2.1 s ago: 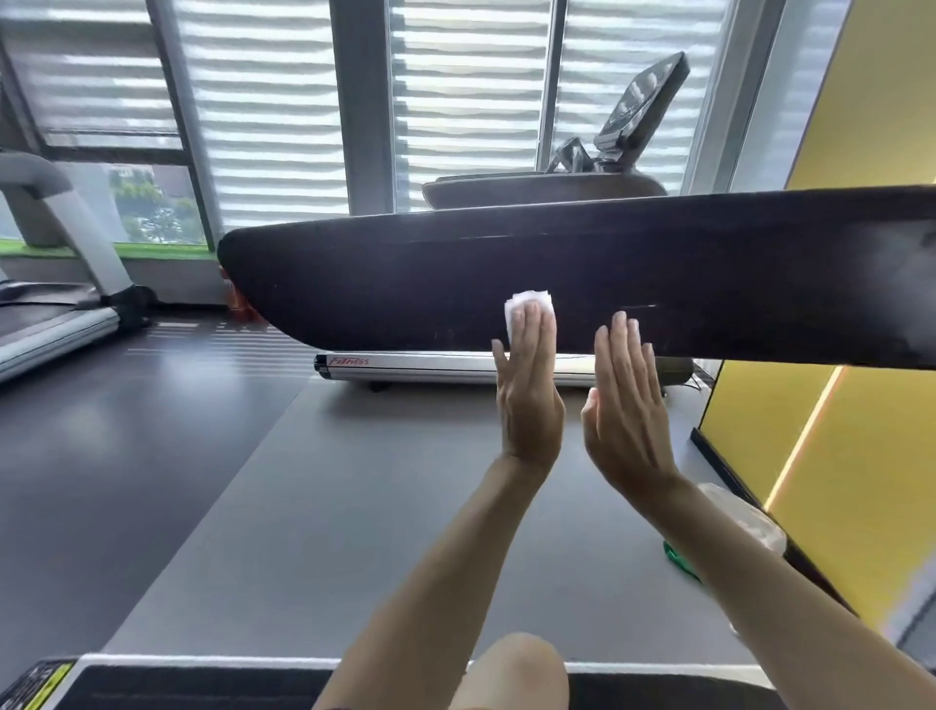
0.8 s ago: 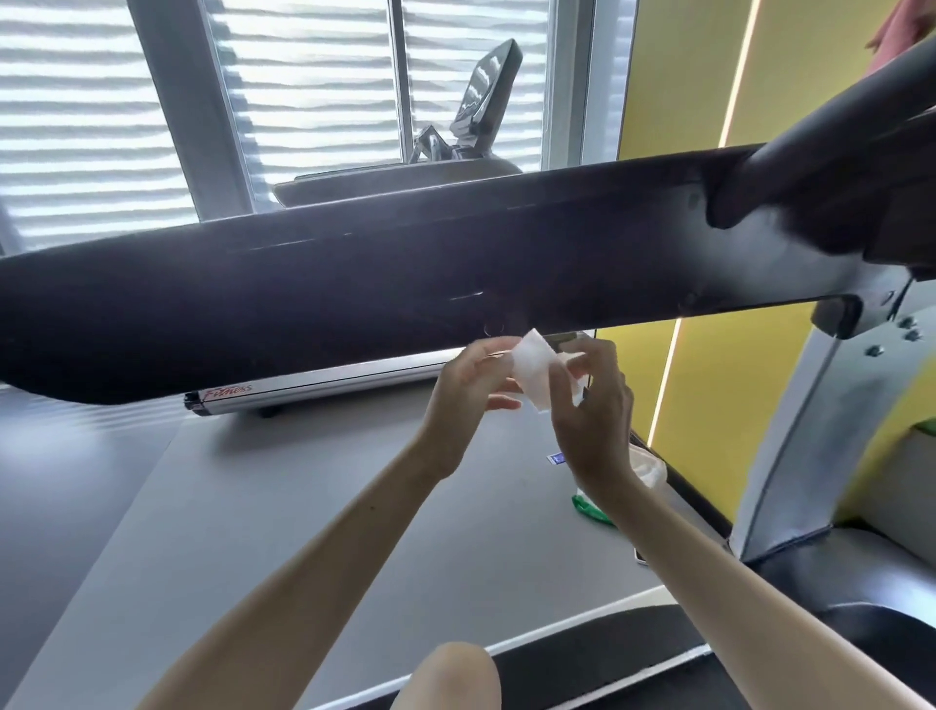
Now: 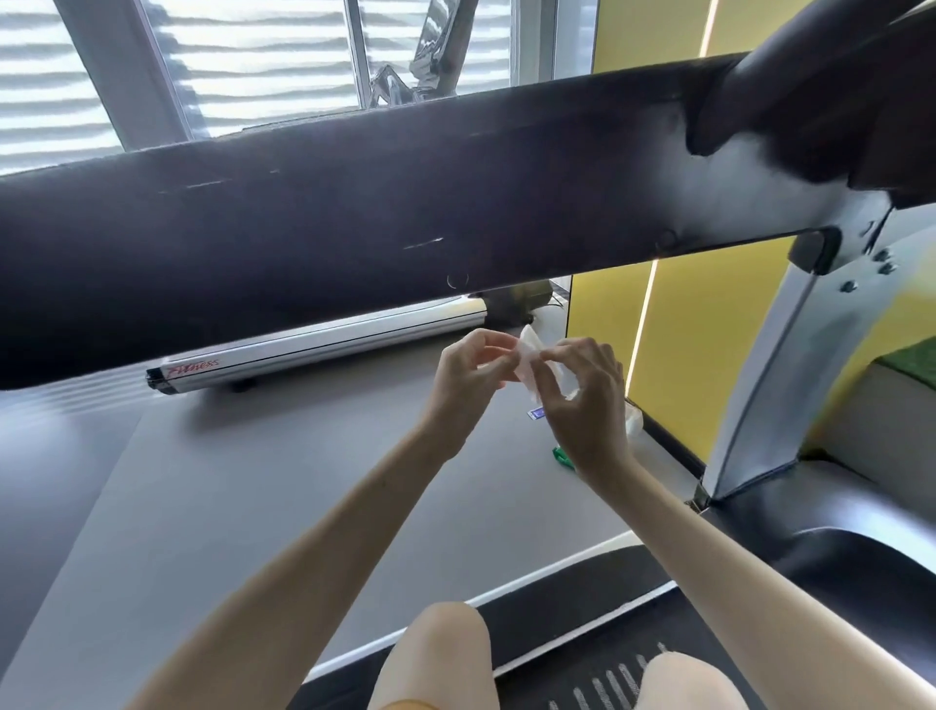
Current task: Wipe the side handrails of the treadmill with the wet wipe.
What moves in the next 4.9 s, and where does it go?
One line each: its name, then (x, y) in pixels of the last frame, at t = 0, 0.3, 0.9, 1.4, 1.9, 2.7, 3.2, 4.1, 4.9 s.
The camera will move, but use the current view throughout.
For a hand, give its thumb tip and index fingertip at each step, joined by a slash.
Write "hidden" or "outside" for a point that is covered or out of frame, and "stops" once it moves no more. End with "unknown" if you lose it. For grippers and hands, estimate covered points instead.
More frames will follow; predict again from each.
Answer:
white wet wipe: (529, 360) (525, 389) (522, 410) (533, 389) (418, 214) (432, 218) (456, 256) (449, 277) (258, 305)
left hand: (518, 358)/(520, 353) (483, 370)/(488, 362) (527, 388)/(523, 389) (534, 385)/(526, 369) (376, 219)/(415, 209) (427, 241)/(449, 216) (435, 259)/(449, 236) (443, 278)/(455, 272) (249, 316)/(268, 298)
right hand: (533, 360)/(542, 360) (562, 365)/(552, 371) (530, 393)/(541, 383) (536, 385)/(545, 368) (520, 302)/(508, 227) (536, 309)/(532, 196) (530, 308)/(531, 195) (523, 313)/(524, 214) (406, 356)/(350, 270)

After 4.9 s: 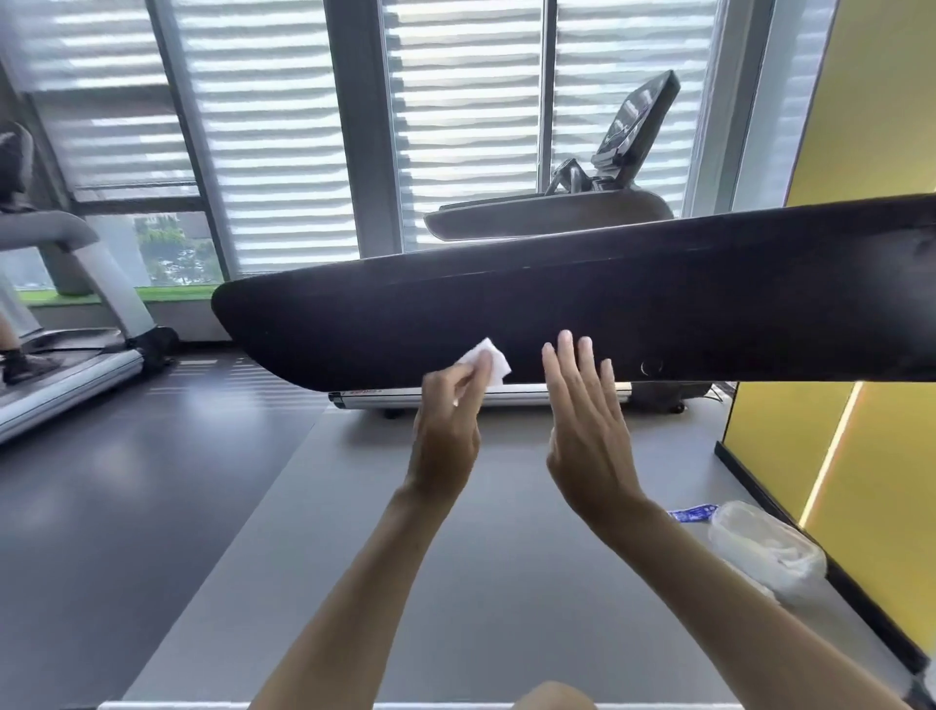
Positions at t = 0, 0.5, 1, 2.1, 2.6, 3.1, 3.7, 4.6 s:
white wet wipe: (486, 363) (362, 339) (240, 311) hidden (345, 261) (261, 281) (341, 304) (472, 236)
left hand: (477, 370)/(495, 358) (372, 345)/(374, 331) (260, 338)/(232, 312) unknown
right hand: (589, 427)/(558, 346) (594, 414)/(563, 344) (595, 425)/(560, 348) (582, 298)/(551, 217) (592, 269)/(569, 233) (594, 269)/(570, 240) (608, 257)/(573, 232) (727, 274)/(729, 208)

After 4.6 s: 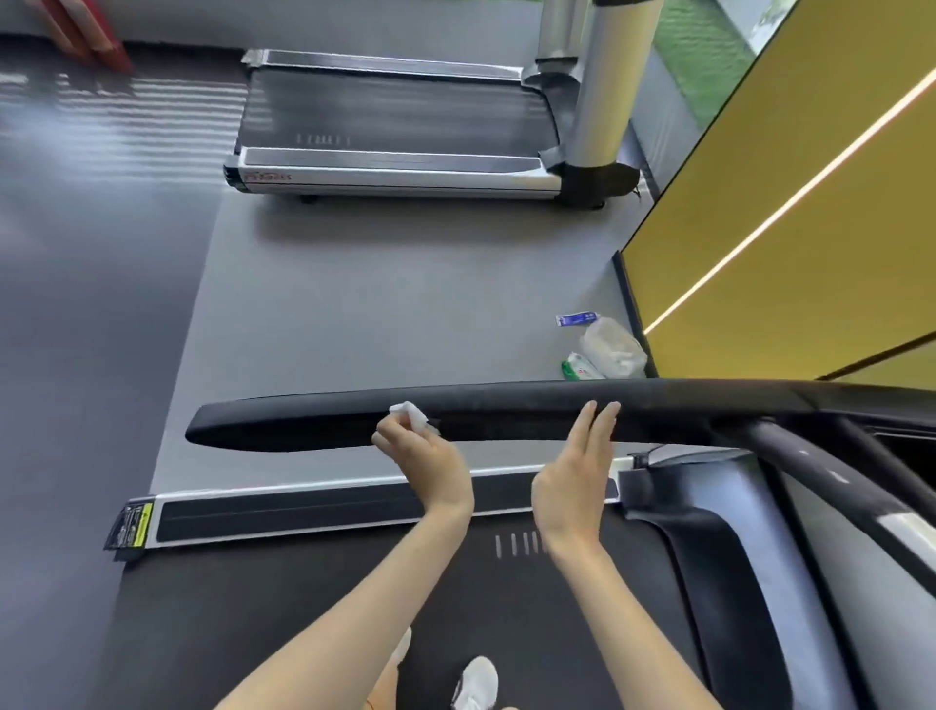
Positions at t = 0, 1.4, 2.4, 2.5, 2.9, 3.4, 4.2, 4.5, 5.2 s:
white wet wipe: (409, 416) (852, 399) (878, 492) (884, 496) (821, 456) (811, 445) (901, 496) (866, 479) (795, 446)
left hand: (408, 421)/(415, 414) (860, 400)/(859, 391) (864, 502)/(873, 485) (904, 507)/(865, 498) (799, 452)/(806, 445) (796, 452)/(813, 445) (880, 473)/(853, 482) (854, 448)/(829, 450) (759, 467)/(789, 441)
right hand: (573, 475)/(601, 405) (885, 463)/(900, 397) (882, 569)/outside (883, 567)/outside (883, 567)/outside (887, 566)/outside (887, 569)/outside (889, 570)/outside (881, 568)/outside

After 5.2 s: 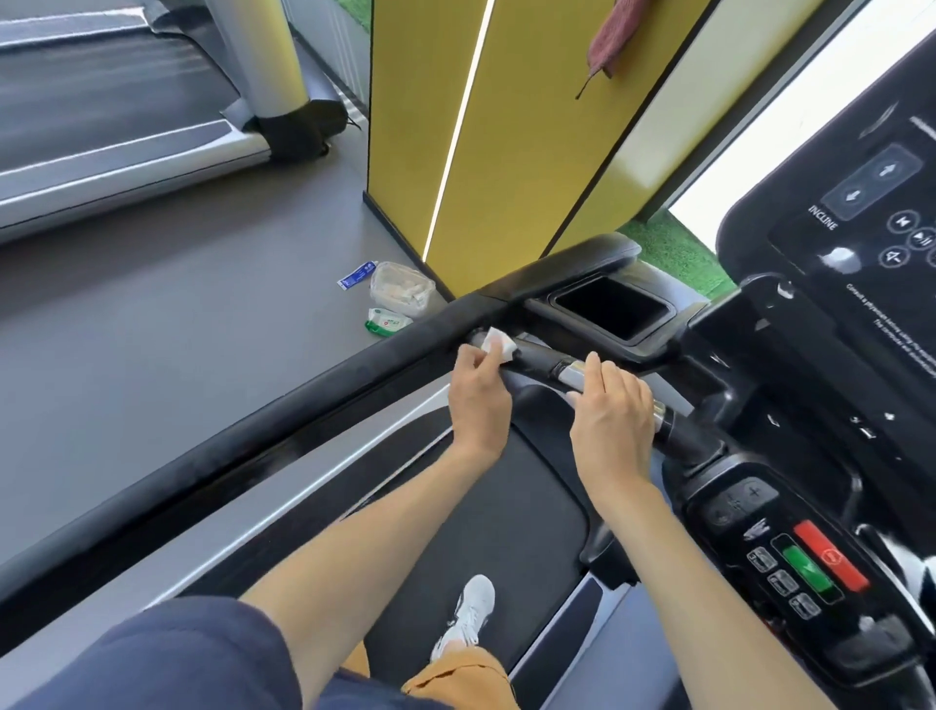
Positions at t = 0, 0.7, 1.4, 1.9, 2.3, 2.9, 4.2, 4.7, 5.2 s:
white wet wipe: (499, 345) (535, 383) (537, 404) (554, 403) (557, 396) (671, 427) (637, 471) (718, 434) (531, 319)
left hand: (482, 377)/(494, 343) (530, 382)/(534, 394) (525, 398)/(529, 405) (549, 406)/(554, 411) (558, 410)/(565, 400) (649, 421)/(661, 425) (620, 452)/(627, 460) (672, 418)/(696, 439) (534, 316)/(514, 340)
right hand: (577, 408)/(598, 366) (573, 377)/(591, 365) (584, 389)/(597, 375) (605, 404)/(598, 371) (694, 423)/(667, 397) (747, 470)/(754, 433) (758, 479)/(763, 441) (752, 482)/(756, 446) (754, 479)/(762, 437)

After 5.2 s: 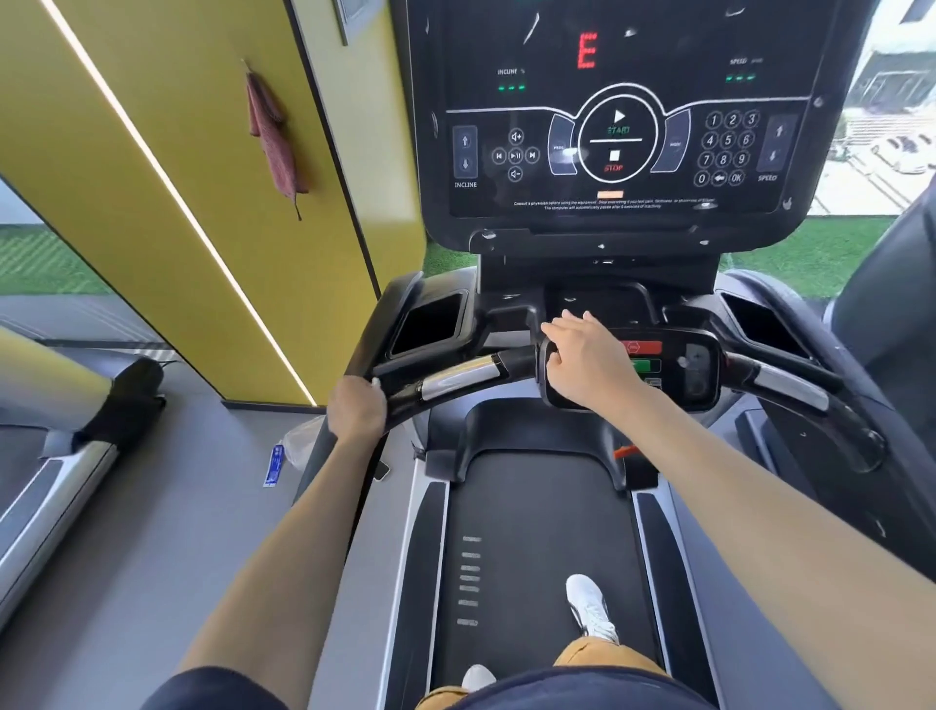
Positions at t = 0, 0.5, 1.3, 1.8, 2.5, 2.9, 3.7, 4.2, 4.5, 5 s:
white wet wipe: (376, 384) (448, 343) (497, 346) (459, 314) (516, 296) (492, 293) (525, 285) (551, 314) (550, 334) (550, 337)
left hand: (375, 380)/(379, 405) (431, 363)/(446, 341) (490, 360)/(492, 349) (455, 317)/(461, 304) (498, 313)/(512, 301) (473, 303)/(483, 297) (520, 295)/(528, 283) (542, 321)/(553, 317) (524, 336)/(552, 333) (523, 333)/(553, 332)
right hand: (560, 350)/(548, 322) (563, 340)/(546, 318) (560, 331)/(551, 335) (574, 300)/(555, 306) (573, 316)/(548, 301) (575, 316)/(545, 300) (584, 317)/(547, 302) (603, 311)/(572, 308) (605, 321)/(574, 319) (602, 324)/(571, 320)

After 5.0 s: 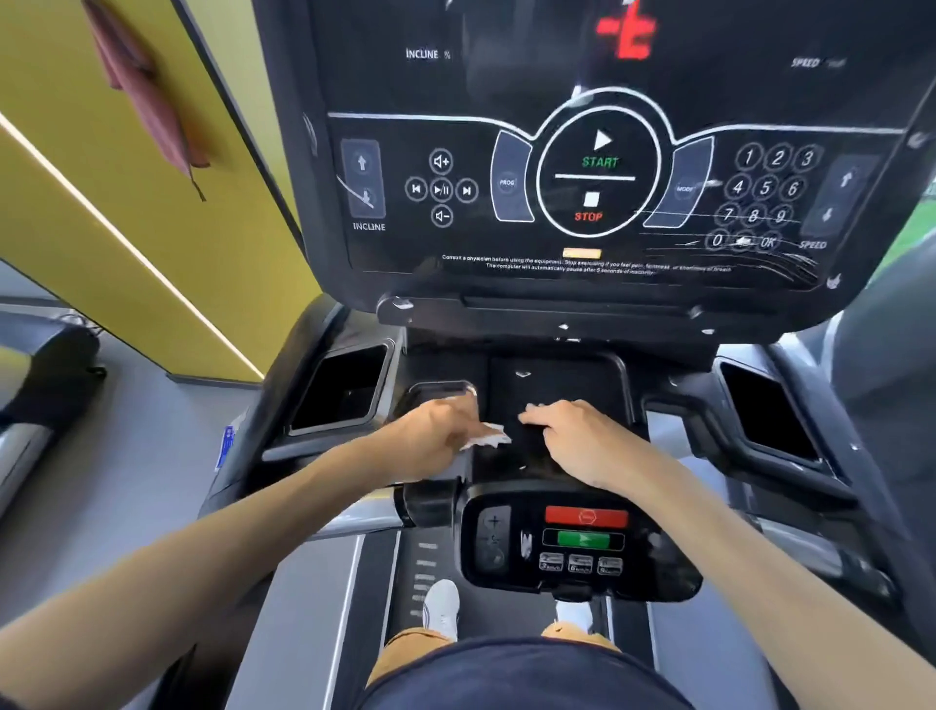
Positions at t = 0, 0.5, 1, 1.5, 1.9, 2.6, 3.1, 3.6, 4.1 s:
white wet wipe: (488, 436) (497, 466) (520, 460) (583, 463) (585, 459) (563, 460) (632, 474) (663, 472) (655, 455)
left hand: (452, 430)/(493, 428) (466, 465)/(503, 462) (507, 456)/(545, 450) (560, 463)/(609, 463) (555, 449)/(596, 453) (545, 451)/(588, 458) (605, 462)/(652, 476) (635, 457)/(680, 477) (618, 437)/(664, 462)
right hand: (557, 428)/(520, 407) (582, 423)/(539, 409) (638, 451)/(588, 427) (635, 456)/(583, 425) (638, 456)/(581, 429) (668, 499)/(667, 440) (669, 498)/(729, 422) (677, 499)/(760, 423) (683, 502)/(735, 432)

